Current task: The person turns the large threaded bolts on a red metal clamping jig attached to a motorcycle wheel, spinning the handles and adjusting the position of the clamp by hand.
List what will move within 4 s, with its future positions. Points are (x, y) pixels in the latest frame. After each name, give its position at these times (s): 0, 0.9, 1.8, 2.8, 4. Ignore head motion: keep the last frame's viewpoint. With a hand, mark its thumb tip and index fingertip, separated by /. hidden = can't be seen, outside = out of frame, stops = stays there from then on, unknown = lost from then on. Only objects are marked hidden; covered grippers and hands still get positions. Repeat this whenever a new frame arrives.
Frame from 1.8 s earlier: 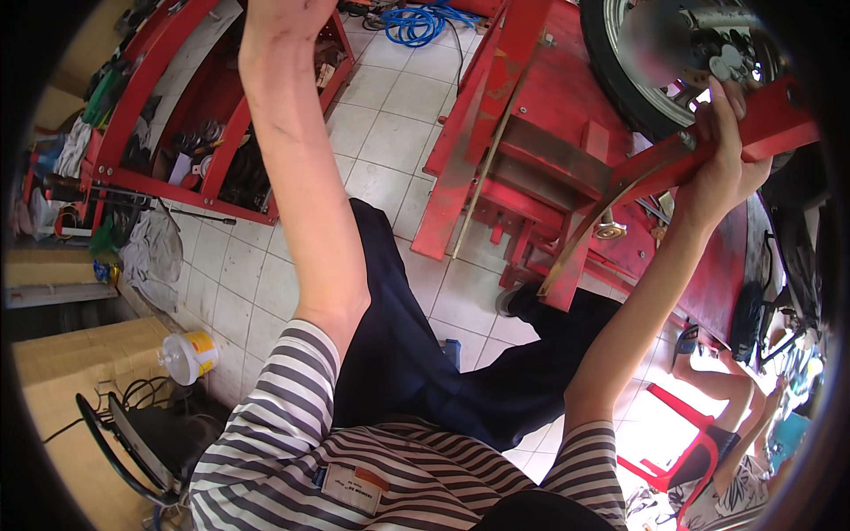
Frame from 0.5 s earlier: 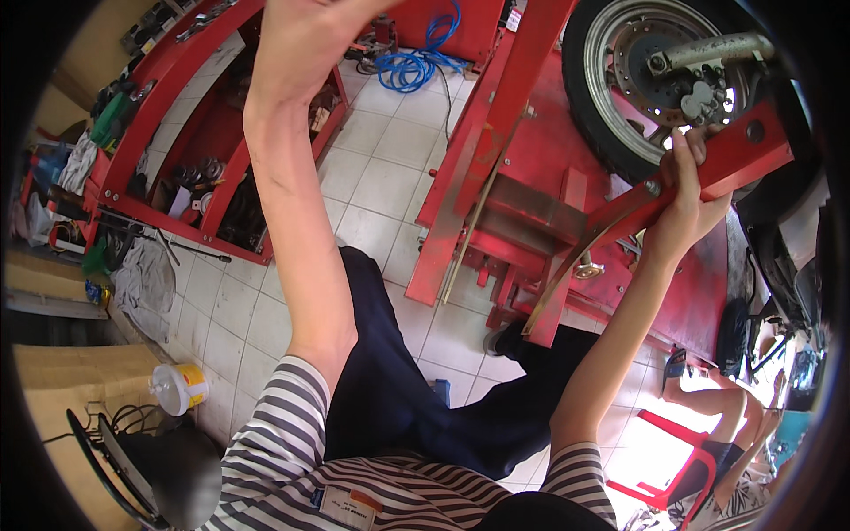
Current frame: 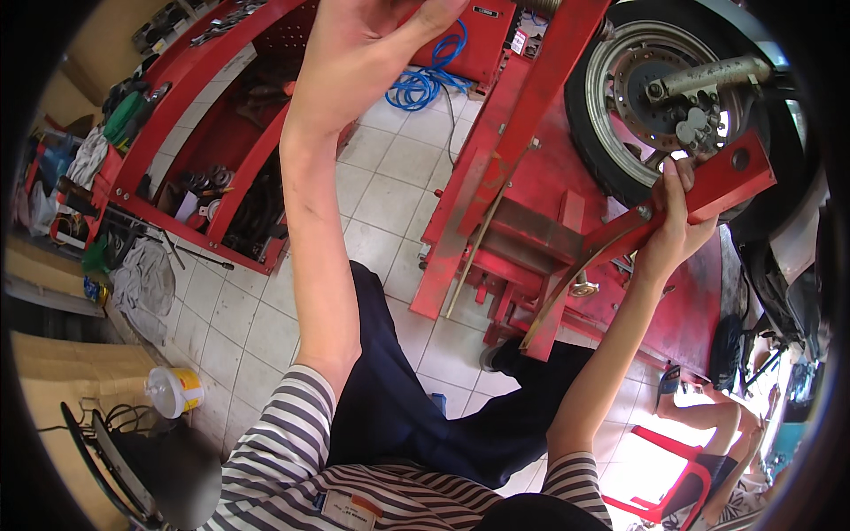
large threaded bolt with hand knob: (534, 4) outside outside outside outside

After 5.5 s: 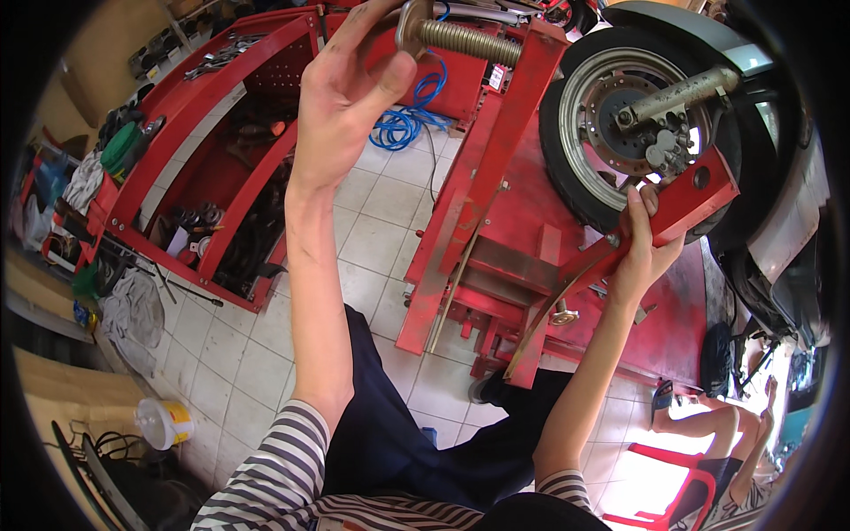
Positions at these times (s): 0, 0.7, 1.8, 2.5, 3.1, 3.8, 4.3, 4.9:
large threaded bolt with hand knob: (452, 37) (446, 38) (428, 47) (400, 82) (390, 88) (398, 80) (394, 81) (383, 87)
left hand: (415, 47)/outside (371, 35)/outside (366, 61)/outside (266, 83)/(362, 23) (370, 155)/(385, 13) (296, 18)/(371, 23) (376, 45)/(402, 22) (362, 159)/(336, 8)
right hand: (631, 191)/(658, 178) (632, 190)/(658, 179) (631, 205)/(661, 192) (639, 239)/(675, 227) (639, 238)/(671, 229) (636, 235)/(668, 229) (639, 235)/(676, 225) (637, 237)/(671, 233)

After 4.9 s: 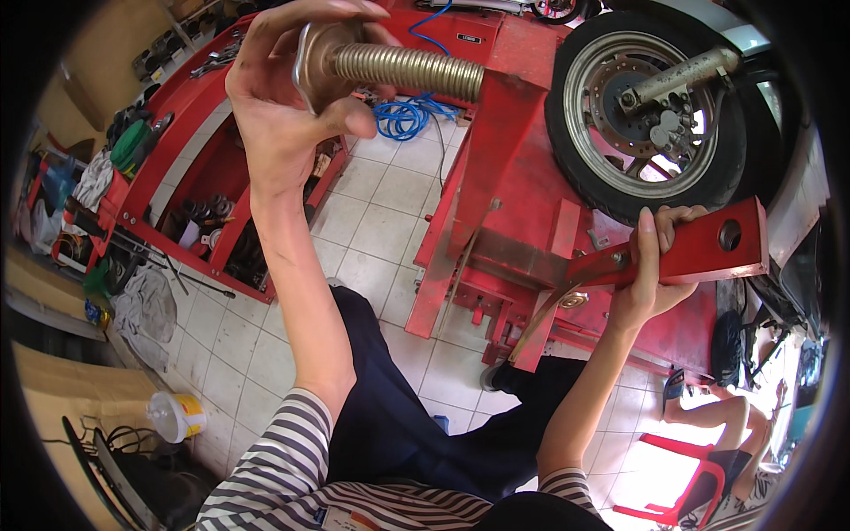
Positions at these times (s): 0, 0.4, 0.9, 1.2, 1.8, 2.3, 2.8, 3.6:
large threaded bolt with hand knob: (379, 65) (370, 71) (377, 69) (372, 71) (376, 71) (367, 76) (334, 76) (307, 57)
left hand: (359, 129)/outside (294, 72)/outside (335, 70)/(367, 21) (384, 76)/outside (229, 22)/(346, 27) (231, 13)/(302, 2) (180, 77)/outside (202, 59)/(301, 27)

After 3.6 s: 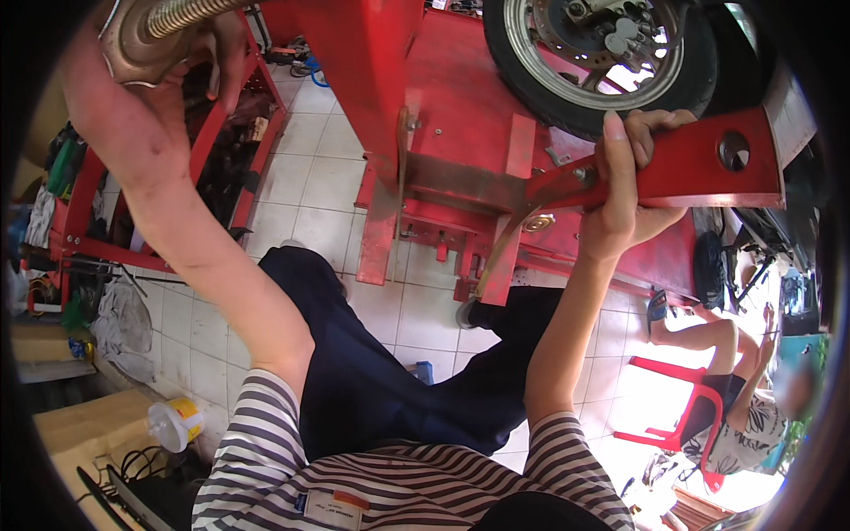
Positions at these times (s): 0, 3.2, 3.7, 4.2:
large threaded bolt with hand knob: (173, 16) hidden hidden (126, 77)
red metal clamping jig: (465, 186) (516, 198) (516, 201) (496, 191)
right hand: (603, 119)/(655, 103) (587, 115)/(634, 103) (591, 114)/(637, 105) (595, 115)/(631, 96)

